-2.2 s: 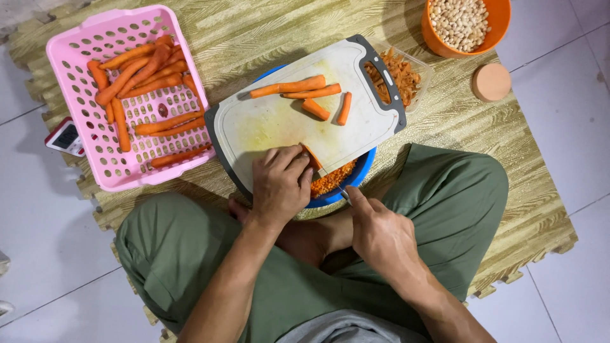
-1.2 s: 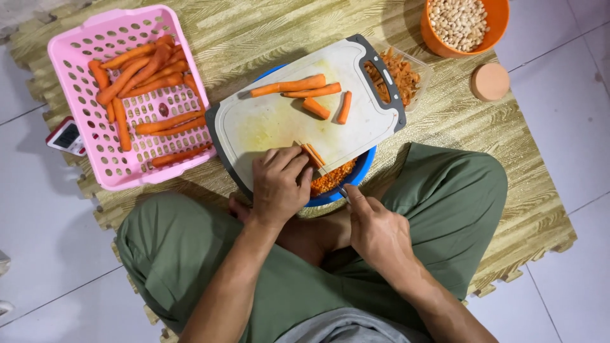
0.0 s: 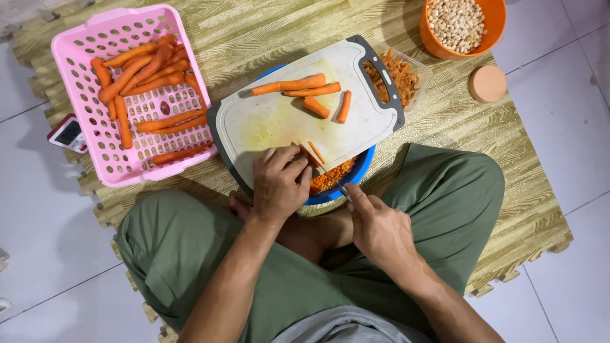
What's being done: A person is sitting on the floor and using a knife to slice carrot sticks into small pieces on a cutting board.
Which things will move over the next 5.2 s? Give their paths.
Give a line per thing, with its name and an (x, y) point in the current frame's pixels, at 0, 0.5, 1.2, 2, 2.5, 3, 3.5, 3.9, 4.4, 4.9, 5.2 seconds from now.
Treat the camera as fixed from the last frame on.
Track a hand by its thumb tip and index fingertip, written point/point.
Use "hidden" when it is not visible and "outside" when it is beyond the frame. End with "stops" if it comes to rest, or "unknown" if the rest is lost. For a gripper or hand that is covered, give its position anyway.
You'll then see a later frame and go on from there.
kitchen knife with white handle: (331, 178) (328, 174) (332, 170) (333, 168) (346, 165) (343, 168) (335, 171) (335, 173) (328, 176) (322, 178) (322, 178)
left hand: (311, 164)/(310, 158) (311, 164)/(310, 159) (314, 164)/(309, 157) (314, 164)/(307, 161) (306, 163)/(310, 150) (293, 161)/(301, 163) (295, 158)/(303, 154) (301, 162)/(300, 150) (299, 160)/(298, 155) (300, 160)/(301, 158) (299, 161)/(301, 160)

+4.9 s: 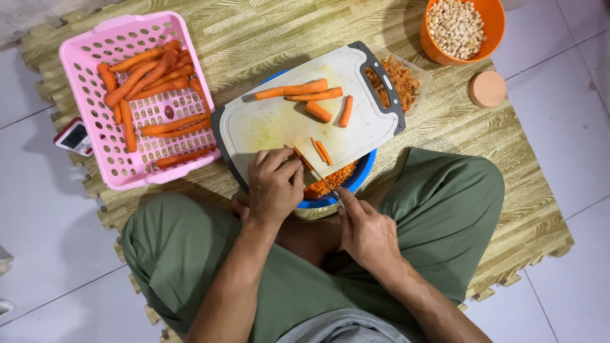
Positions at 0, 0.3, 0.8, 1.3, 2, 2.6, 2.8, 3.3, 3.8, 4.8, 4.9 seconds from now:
kitchen knife with white handle: (323, 180) (323, 180) (321, 177) (327, 175) (319, 180) (317, 178) (322, 176) (336, 174) (348, 173) (338, 184) (337, 184)
left hand: (302, 163)/(303, 161) (301, 164)/(302, 163) (299, 163)/(300, 164) (298, 160)/(300, 161) (296, 159)/(299, 164) (298, 161)/(301, 164) (297, 161)/(299, 162) (292, 160)/(294, 148) (304, 161)/(309, 147) (306, 175)/(307, 161) (307, 174)/(309, 162)
right hand: (341, 210)/(338, 188) (344, 209)/(338, 188) (345, 209)/(337, 185) (340, 204)/(335, 183) (342, 209)/(336, 188) (339, 210)/(334, 185) (337, 206)/(331, 185) (351, 206)/(347, 183) (360, 211)/(357, 188) (353, 219)/(351, 198) (353, 219)/(351, 197)

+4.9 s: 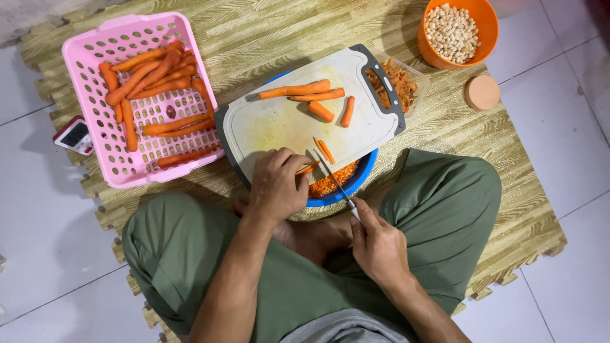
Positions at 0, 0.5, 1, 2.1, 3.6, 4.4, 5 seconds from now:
kitchen knife with white handle: (337, 185) (335, 186) (327, 185) (321, 182) (322, 189) (316, 182) (315, 184)
left hand: (308, 175)/(310, 163) (309, 174)/(310, 169) (307, 172)/(311, 169) (305, 173)/(306, 170) (301, 173)/(305, 172) (298, 174)/(300, 173) (298, 176)/(298, 175)
right hand: (353, 220)/(351, 198) (350, 222)/(347, 200) (344, 220)/(340, 196) (335, 211)/(331, 191) (340, 222)/(336, 199) (333, 213)/(329, 192) (333, 217)/(328, 195)

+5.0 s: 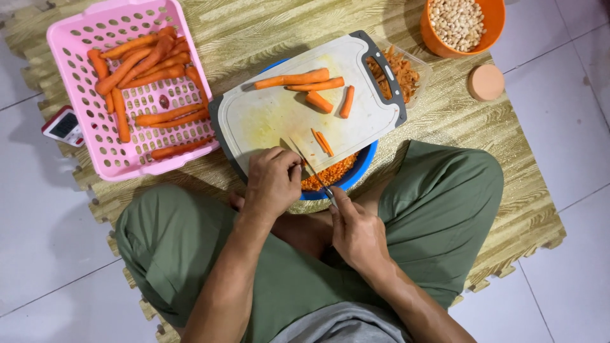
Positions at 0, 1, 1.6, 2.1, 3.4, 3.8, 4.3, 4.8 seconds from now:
right hand: (335, 209)/(329, 187) (335, 211)/(331, 187) (336, 210)/(332, 188) (335, 201)/(330, 179) (333, 205)/(328, 184) (327, 197)/(324, 177) (331, 204)/(326, 184) (332, 207)/(327, 186)

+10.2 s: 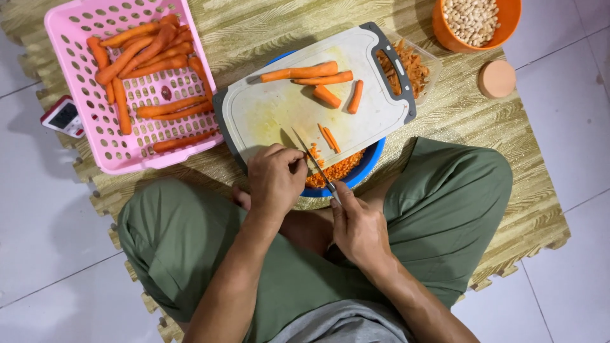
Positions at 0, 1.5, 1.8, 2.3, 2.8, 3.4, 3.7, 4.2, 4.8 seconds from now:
kitchen knife with white handle: (319, 169) (320, 172) (319, 174) (329, 172) (339, 157) (361, 180) (368, 176) (343, 167) (380, 158)
carrot piece cut into thin sticks: (304, 157) (300, 156) (301, 157) (308, 157) (316, 153) hidden hidden hidden hidden
left hand: (301, 162)/(302, 159) (297, 161)/(298, 156) (298, 161)/(300, 157) (304, 162)/(306, 157) (315, 171)/(308, 147) (310, 177)/(321, 176) (309, 174)/(318, 170) (309, 180)/(313, 177) (324, 175)/(331, 174)
right hand: (335, 202)/(331, 180) (336, 208)/(332, 186) (336, 209)/(331, 188) (349, 208)/(346, 187) (360, 187)/(356, 168) (392, 197)/(378, 181) (406, 176)/(387, 170) (375, 156)/(364, 161) (408, 182)/(403, 167)

